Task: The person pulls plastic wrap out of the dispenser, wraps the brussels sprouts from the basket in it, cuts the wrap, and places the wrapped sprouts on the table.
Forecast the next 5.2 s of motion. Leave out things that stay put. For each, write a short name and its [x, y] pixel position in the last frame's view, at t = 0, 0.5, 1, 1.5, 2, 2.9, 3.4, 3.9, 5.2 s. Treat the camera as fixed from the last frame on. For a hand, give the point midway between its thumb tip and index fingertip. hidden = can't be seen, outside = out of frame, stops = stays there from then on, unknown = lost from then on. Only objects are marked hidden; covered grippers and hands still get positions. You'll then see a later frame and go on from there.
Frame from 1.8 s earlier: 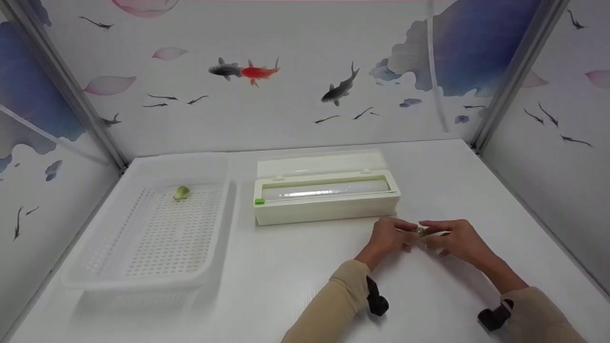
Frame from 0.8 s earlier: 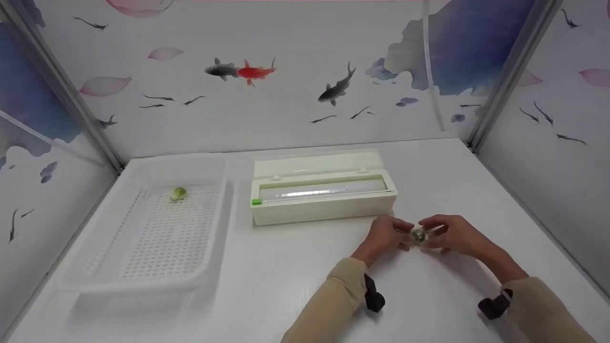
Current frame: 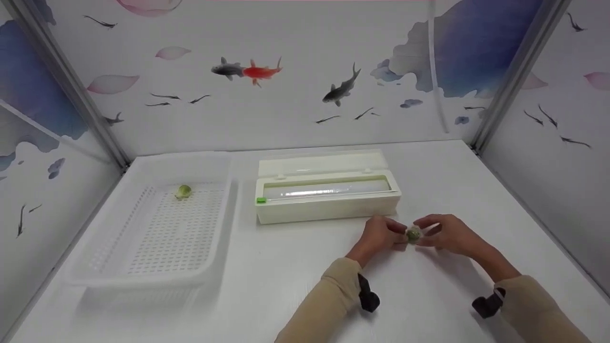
left hand: [411, 236] [413, 235] [398, 234] [365, 228] [334, 219] [278, 182] [280, 195] [280, 198] [275, 169]
right hand: [419, 234] [420, 231] [420, 223] [410, 217] [402, 210] [384, 184] [382, 190] [381, 193] [382, 166]

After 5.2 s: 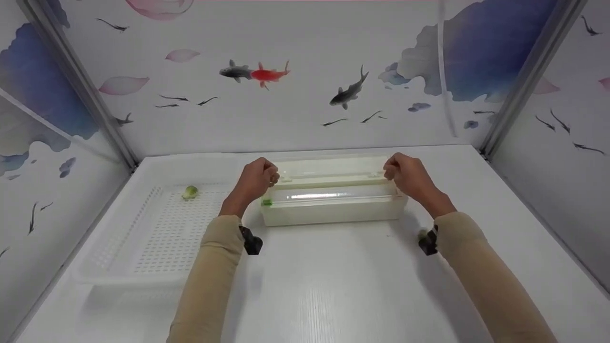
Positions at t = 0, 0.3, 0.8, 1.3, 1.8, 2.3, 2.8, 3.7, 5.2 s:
clear plastic wrap sheet: [332, 185] [332, 182] [332, 181] [332, 177] [332, 171] [333, 164] [333, 154] [335, 148] [338, 175]
left hand: [282, 171] [281, 167] [280, 162] [284, 163] [280, 150] [278, 134] [275, 116] [273, 105] [270, 166]
right hand: [389, 171] [390, 166] [389, 168] [391, 157] [395, 147] [398, 133] [401, 113] [417, 99] [444, 153]

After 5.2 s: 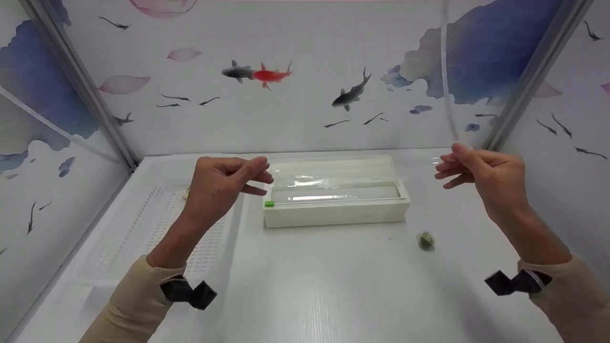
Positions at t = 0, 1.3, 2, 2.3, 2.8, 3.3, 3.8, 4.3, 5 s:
clear plastic wrap sheet: [343, 178] [352, 229] [345, 255] [344, 254] [344, 257] stops
left hand: [275, 168] [316, 284] [294, 313] [288, 306] [282, 305] [284, 309] [283, 309] [282, 301] [273, 274]
right hand: [450, 156] [457, 221] [439, 274] [425, 289] [423, 292] [419, 304] [417, 303] [412, 292] [411, 289]

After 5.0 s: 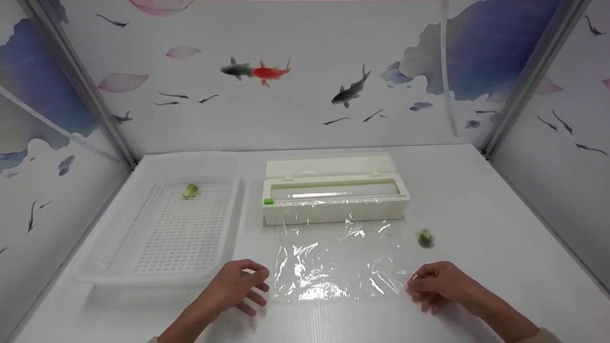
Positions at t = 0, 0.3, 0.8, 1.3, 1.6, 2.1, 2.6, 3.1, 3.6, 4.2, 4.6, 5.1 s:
green brussels sprout: [191, 191] [191, 191] [191, 191] [191, 191] [191, 191] [191, 191] [191, 190] hidden hidden [191, 163] [186, 150] [185, 148]
left hand: [273, 271] [263, 239] [228, 182] [201, 152] [189, 152] [180, 174] [189, 186] unknown

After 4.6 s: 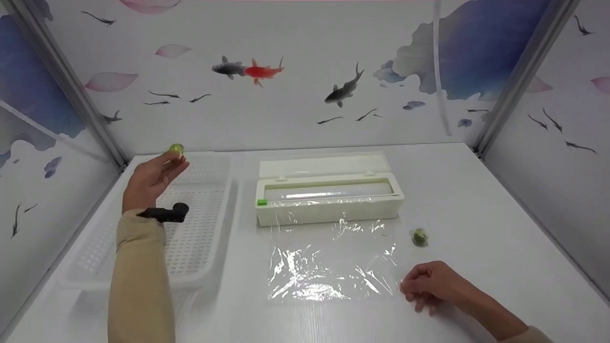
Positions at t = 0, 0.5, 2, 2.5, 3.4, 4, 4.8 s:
green brussels sprout: [176, 151] [174, 148] [272, 201] [315, 224] [340, 266] [340, 271] [337, 270]
left hand: [185, 156] [183, 151] [276, 202] [319, 224] [344, 264] [343, 269] [295, 283]

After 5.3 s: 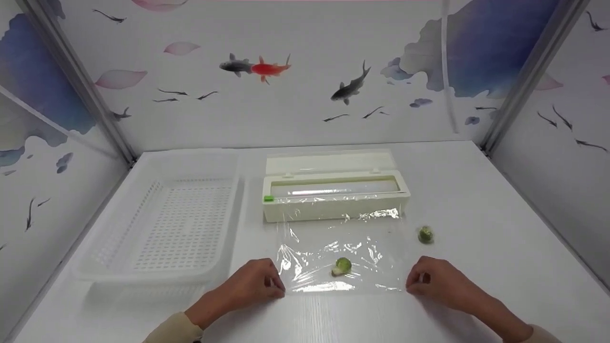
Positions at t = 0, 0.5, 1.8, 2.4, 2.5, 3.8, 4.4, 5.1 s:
green brussels sprout: [342, 266] [342, 266] [342, 266] [344, 265] [344, 265] [340, 252] [342, 249] [338, 242]
clear plastic wrap sheet: [341, 249] [342, 241] [340, 242] [342, 241] [342, 240] [340, 228] [340, 226] [339, 222]
left hand: [289, 293] [290, 274] [302, 251] [342, 270] [342, 269] [337, 253] [340, 250] [334, 243]
right hand: [412, 289] [412, 269] [392, 252] [356, 269] [355, 269] [349, 253] [350, 251] [346, 242]

